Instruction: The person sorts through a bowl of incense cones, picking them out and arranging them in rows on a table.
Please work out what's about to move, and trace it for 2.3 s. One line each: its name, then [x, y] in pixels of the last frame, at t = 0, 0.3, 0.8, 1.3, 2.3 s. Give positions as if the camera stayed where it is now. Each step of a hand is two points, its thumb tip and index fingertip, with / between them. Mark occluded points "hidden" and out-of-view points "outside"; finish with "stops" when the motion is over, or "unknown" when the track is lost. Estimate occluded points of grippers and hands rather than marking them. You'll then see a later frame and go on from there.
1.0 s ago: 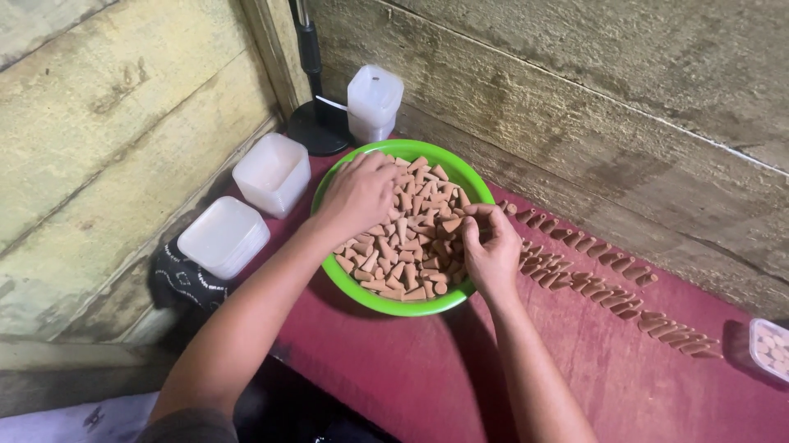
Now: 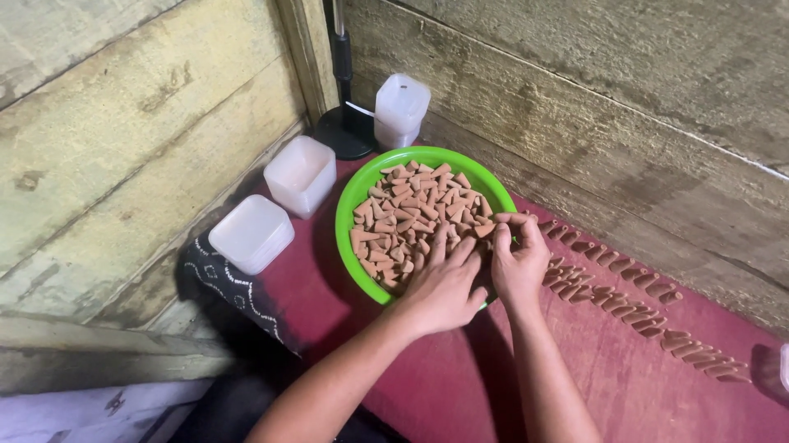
brown incense cone: [501, 218] [497, 216] [497, 222] [499, 221] [489, 249]
left hand: [484, 292]/[478, 258] [483, 309]/[479, 283] [378, 242]/[389, 234] [386, 243]/[388, 242] [408, 259]/[414, 240]
right hand: [507, 224]/[501, 214] [501, 223]/[495, 213] [500, 229]/[493, 220] [500, 230]/[495, 219] [486, 258]/[485, 246]

